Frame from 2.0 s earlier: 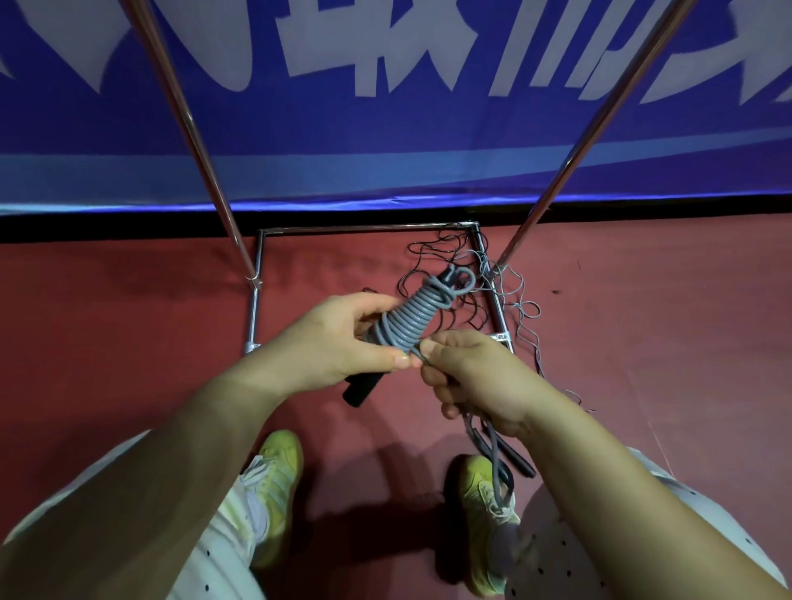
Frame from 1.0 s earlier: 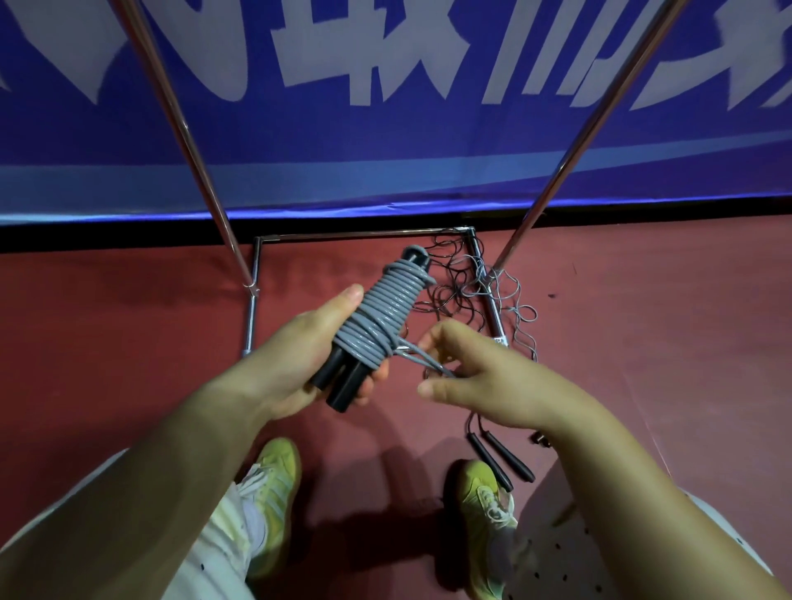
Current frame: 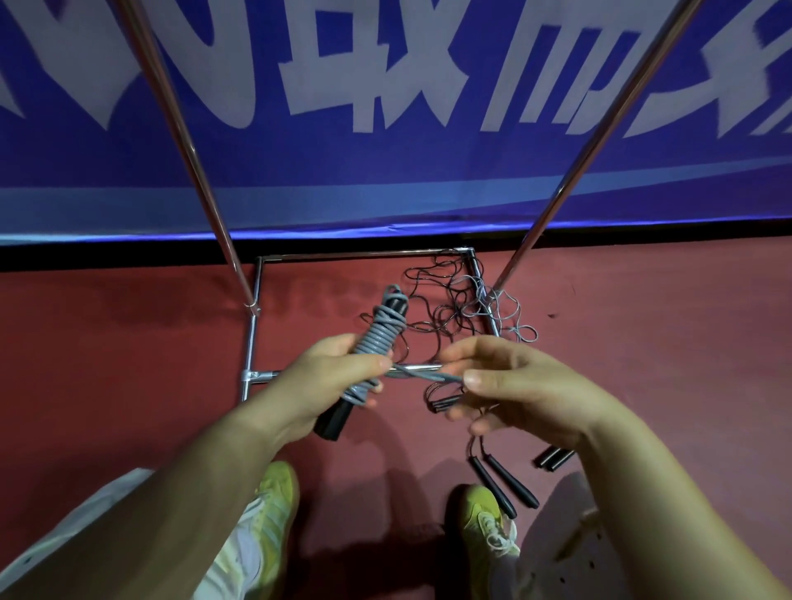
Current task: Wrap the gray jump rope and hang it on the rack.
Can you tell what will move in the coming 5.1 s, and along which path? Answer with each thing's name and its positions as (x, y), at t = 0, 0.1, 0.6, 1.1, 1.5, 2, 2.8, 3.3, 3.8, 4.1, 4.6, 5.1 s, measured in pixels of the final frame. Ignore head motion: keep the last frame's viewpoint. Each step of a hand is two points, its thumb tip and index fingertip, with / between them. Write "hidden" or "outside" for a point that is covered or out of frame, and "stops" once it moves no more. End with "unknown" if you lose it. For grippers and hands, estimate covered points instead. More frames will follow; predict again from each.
gray jump rope with black handles: (370, 355) (366, 354) (378, 345) (382, 346) (395, 343) (398, 362) (395, 376) (394, 375) (393, 384) (391, 391) (377, 422) (389, 397)
left hand: (398, 377)/(398, 359) (402, 371)/(395, 353) (396, 325)/(395, 339) (386, 338)/(396, 332) (410, 348)/(411, 326) (426, 373)/(408, 307) (427, 403)/(418, 339) (428, 372)/(401, 347) (426, 367)/(402, 349) (436, 375)/(415, 353) (430, 394)/(413, 372) (440, 390)/(409, 356)
right hand: (452, 387)/(439, 369) (455, 385)/(459, 377) (468, 329)/(429, 310) (457, 308)/(461, 319) (474, 304)/(442, 296) (428, 323)/(437, 295) (419, 337)/(429, 347) (412, 331)/(422, 350) (425, 355)/(417, 338) (422, 346)/(415, 343) (418, 372)/(403, 359) (414, 343)/(433, 354)

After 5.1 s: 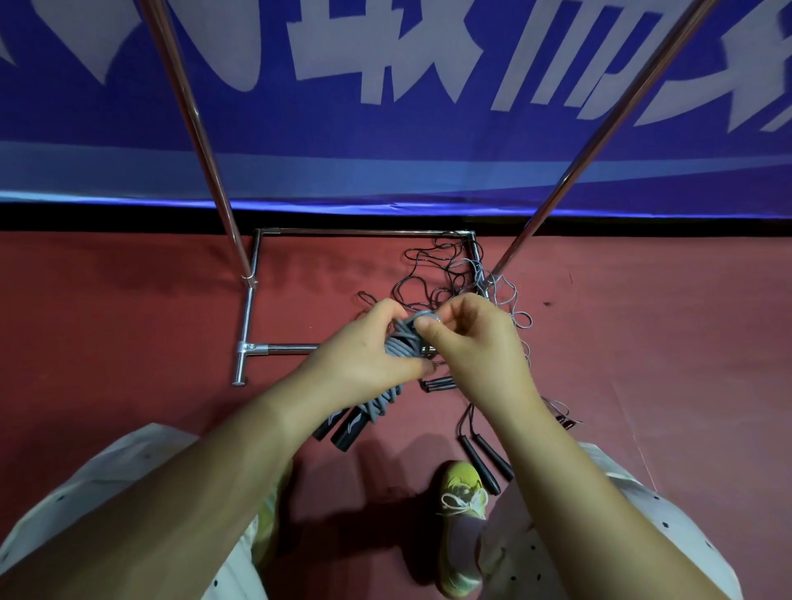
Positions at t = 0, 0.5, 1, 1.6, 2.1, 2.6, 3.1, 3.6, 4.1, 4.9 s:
gray jump rope with black handles: (389, 369) (405, 350) (395, 370) (388, 389) (366, 392) (368, 398) (387, 396) (381, 384) (382, 366) (407, 377)
left hand: (440, 364)/(411, 330) (432, 360)/(418, 317) (438, 347)/(424, 324) (439, 346)/(422, 329) (420, 354)/(405, 338) (416, 366)/(400, 344) (436, 359)/(405, 340) (426, 353)/(400, 330) (423, 329)/(408, 308) (423, 313)/(417, 323)
right hand: (416, 318)/(434, 329) (418, 313)/(437, 316) (429, 299)/(436, 306) (434, 311)/(439, 320) (415, 321)/(413, 334) (398, 342)/(413, 344) (415, 324)/(433, 332) (419, 336)/(422, 335) (428, 321)/(412, 295) (420, 329)/(412, 298)

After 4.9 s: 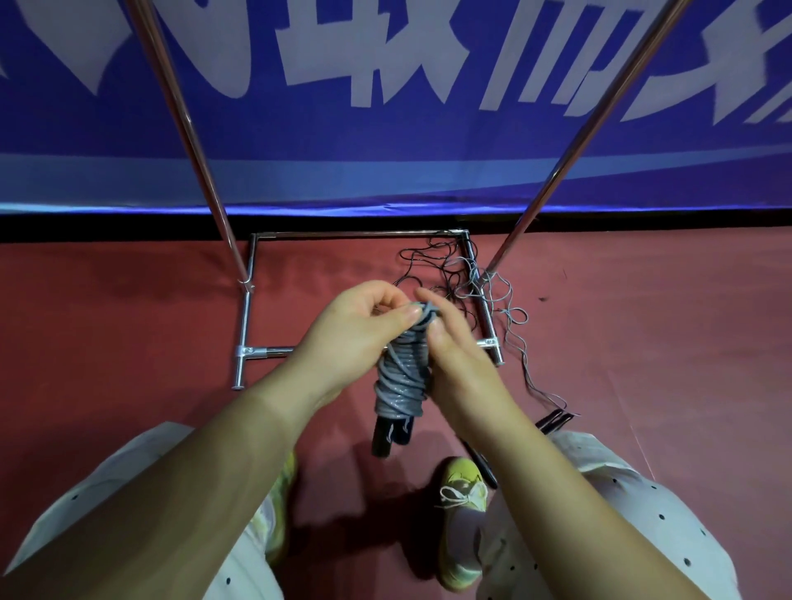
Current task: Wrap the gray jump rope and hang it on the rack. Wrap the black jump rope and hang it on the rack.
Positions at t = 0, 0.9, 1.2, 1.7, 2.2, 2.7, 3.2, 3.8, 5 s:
gray jump rope with black handles: (402, 371) (690, 117) outside outside outside stops
black jump rope: (441, 382) (441, 382) (441, 382) (441, 382) (441, 382) (441, 382) (443, 378) (412, 371) (358, 375)
left hand: (416, 309)/(410, 319) outside unknown
right hand: (413, 324)/(404, 295) outside outside outside outside (468, 393)/(469, 401) (433, 386)/(435, 370) (408, 360)/(414, 367) (381, 278)/(418, 333)

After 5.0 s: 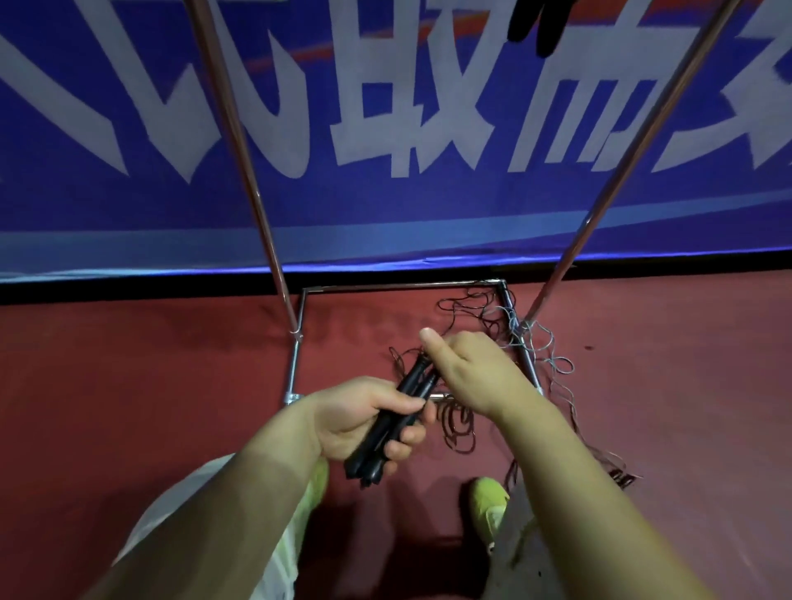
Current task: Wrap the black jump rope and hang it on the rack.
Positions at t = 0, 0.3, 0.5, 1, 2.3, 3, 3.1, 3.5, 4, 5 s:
black jump rope: (396, 416) (372, 391) (376, 368) (369, 333) (397, 345) (382, 322) (382, 322) (426, 354) (443, 361) (429, 352)
left hand: (427, 406)/(434, 420) (424, 397)/(414, 407) (419, 375)/(413, 380) (393, 335)/(406, 324) (425, 329)/(430, 318) (402, 310)/(396, 325) (401, 316)/(393, 327) (445, 386)/(435, 383) (463, 345)/(465, 353) (418, 333)/(453, 378)
right hand: (417, 327)/(452, 377) (403, 341)/(417, 368) (426, 322)/(416, 369) (407, 357)/(410, 358) (431, 321)/(454, 348) (414, 356)/(425, 365) (435, 377)/(435, 365) (461, 362)/(458, 362) (459, 314)/(466, 336) (471, 320)/(471, 339)

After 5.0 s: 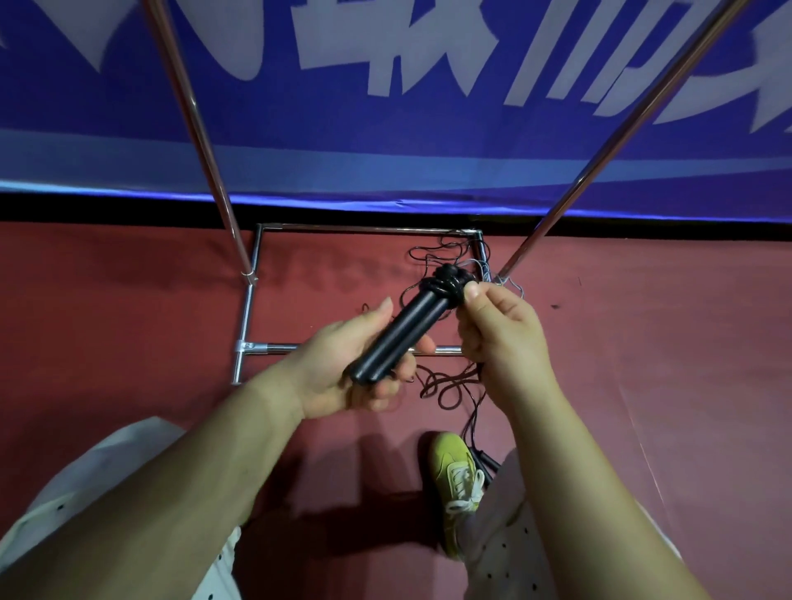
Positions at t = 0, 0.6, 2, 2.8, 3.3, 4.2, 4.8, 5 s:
black jump rope: (408, 324) (421, 299) (413, 314) (420, 312) (418, 302) (420, 310) (413, 295) (415, 307)
left hand: (395, 297)/(433, 352) (413, 293)/(410, 318) (421, 330)/(394, 324) (415, 299)/(402, 351) (403, 309)/(394, 327) (410, 292)/(420, 342) (400, 299)/(388, 321) (410, 315)/(397, 320)
right hand: (459, 283)/(457, 307) (446, 280)/(428, 330) (422, 286)/(432, 337) (433, 287)/(427, 346) (437, 286)/(417, 342) (443, 283)/(435, 334) (430, 285)/(411, 331) (426, 285)/(421, 340)

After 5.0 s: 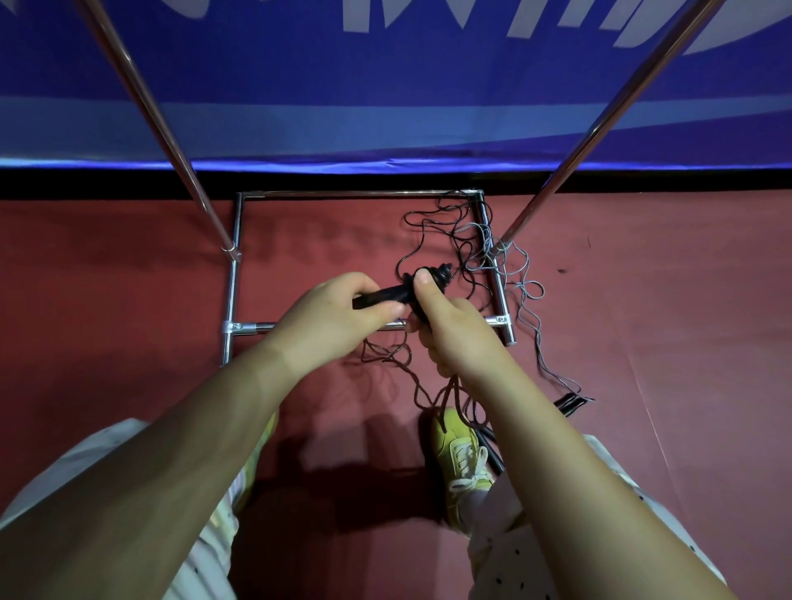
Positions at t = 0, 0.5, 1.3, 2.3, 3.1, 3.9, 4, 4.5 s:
black jump rope: (402, 292) (414, 296) (401, 275) (414, 294) (415, 288) (413, 303) (413, 303) (406, 279)
left hand: (397, 301)/(383, 307) (366, 245)/(425, 352) (381, 276)/(384, 308) (398, 284)/(408, 348) (406, 300)/(378, 324) (396, 296)/(405, 353) (395, 301)/(405, 350) (389, 286)/(392, 321)
right hand: (413, 268)/(410, 330) (443, 280)/(449, 305) (450, 260)/(395, 319) (432, 271)/(432, 315) (419, 280)/(400, 335) (426, 295)/(407, 331) (426, 293)/(411, 334) (442, 261)/(414, 329)

